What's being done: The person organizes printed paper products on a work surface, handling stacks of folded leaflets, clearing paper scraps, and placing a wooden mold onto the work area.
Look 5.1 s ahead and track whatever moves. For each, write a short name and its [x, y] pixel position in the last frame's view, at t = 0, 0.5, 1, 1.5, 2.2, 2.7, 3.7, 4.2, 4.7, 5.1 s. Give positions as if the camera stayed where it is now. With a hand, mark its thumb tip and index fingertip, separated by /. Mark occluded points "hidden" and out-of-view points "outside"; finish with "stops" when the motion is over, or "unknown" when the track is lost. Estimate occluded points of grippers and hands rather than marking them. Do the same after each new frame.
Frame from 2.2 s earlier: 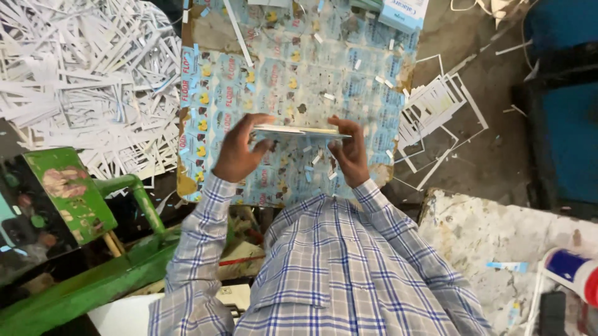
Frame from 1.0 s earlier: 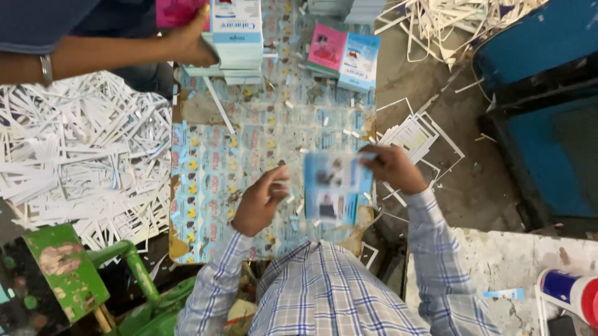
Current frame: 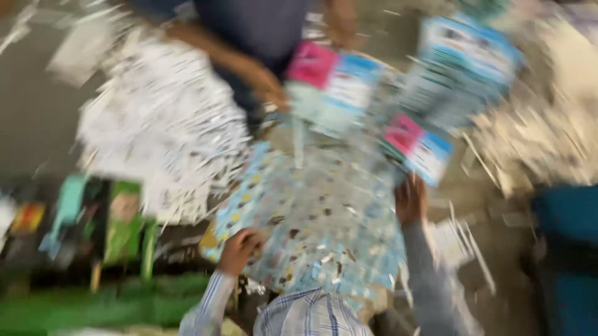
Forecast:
left hand: [257, 237]/[261, 236] [318, 225]/[328, 227] [329, 252]/[327, 215] [335, 261]/[334, 223] [228, 289]/[226, 268] outside/[180, 328] outside/[170, 334] outside/[183, 323] outside outside
right hand: [416, 179]/[418, 181] [300, 279]/[300, 248] [302, 264]/[303, 233] [328, 242]/[310, 229] [305, 257]/[300, 251] [304, 267]/[298, 264] [325, 269]/[314, 268] [338, 256]/[330, 255] [256, 308]/[246, 301] outside

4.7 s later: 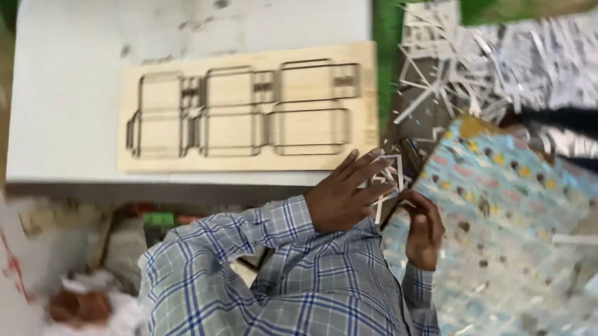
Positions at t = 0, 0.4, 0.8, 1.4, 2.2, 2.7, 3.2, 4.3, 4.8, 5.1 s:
wooden die-cutting mold board: [248, 110] [248, 110] [241, 120] [242, 122] [233, 117] [225, 112] stops
left hand: [371, 206]/[388, 178] [122, 126]/[104, 117] [114, 164]/[120, 159] [117, 170]/[120, 164] [123, 171]/[122, 165] [124, 170]/[123, 164] [120, 167]/[120, 161] [115, 162]/[117, 159] [111, 161]/[114, 158] [115, 166]/[116, 159]
right hand: [426, 219]/[418, 194] [371, 160]/[380, 136] [382, 161]/[390, 142] [381, 162]/[396, 140] [345, 160]/[363, 121] [270, 175]/[265, 143] [268, 169]/[267, 141] [271, 165]/[267, 139] [276, 153]/[292, 110] [279, 151]/[294, 108]

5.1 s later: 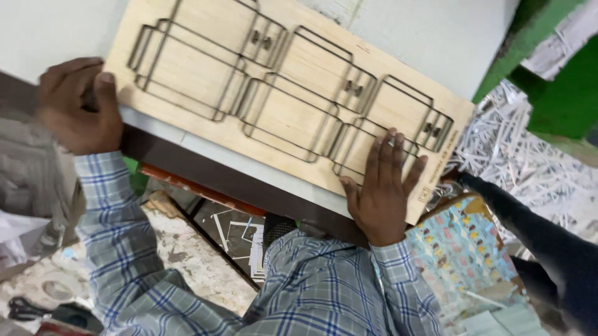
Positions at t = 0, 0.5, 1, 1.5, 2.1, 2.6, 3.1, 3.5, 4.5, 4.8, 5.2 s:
right hand: [342, 174]/[380, 139] [333, 188]/[373, 152] [323, 212]/[363, 175] [314, 242]/[349, 202] [321, 214]/[343, 174] [312, 192]/[329, 150] [314, 189]/[328, 151] [316, 186]/[328, 151] [321, 186]/[337, 149] [355, 170]/[387, 129] [368, 209]/[392, 173]

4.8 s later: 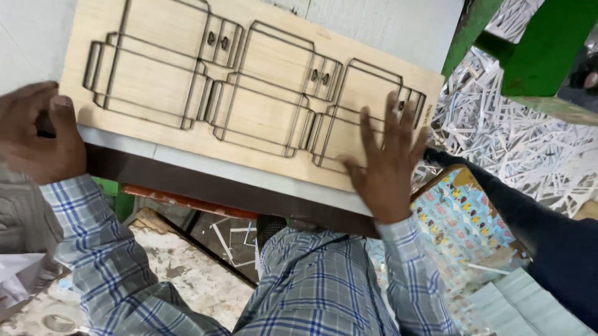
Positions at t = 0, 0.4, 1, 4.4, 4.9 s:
right hand: [334, 156]/[360, 110] [353, 194]/[371, 154] [337, 204]/[356, 170] [386, 169]/[429, 125] [399, 144]/[442, 114]

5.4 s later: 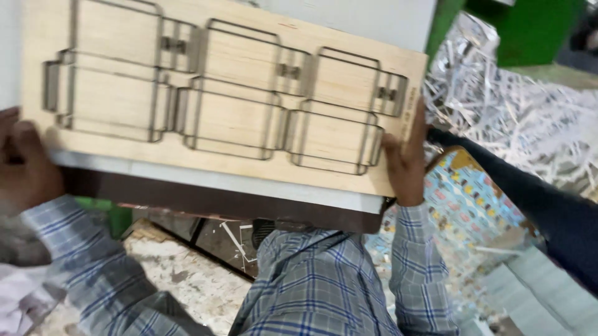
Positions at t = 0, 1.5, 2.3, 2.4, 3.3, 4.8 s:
right hand: [387, 134]/[420, 101] [404, 133]/[422, 102] [398, 133]/[416, 104] [399, 135]/[416, 104] [398, 138]/[417, 111] [467, 296]/[476, 263]

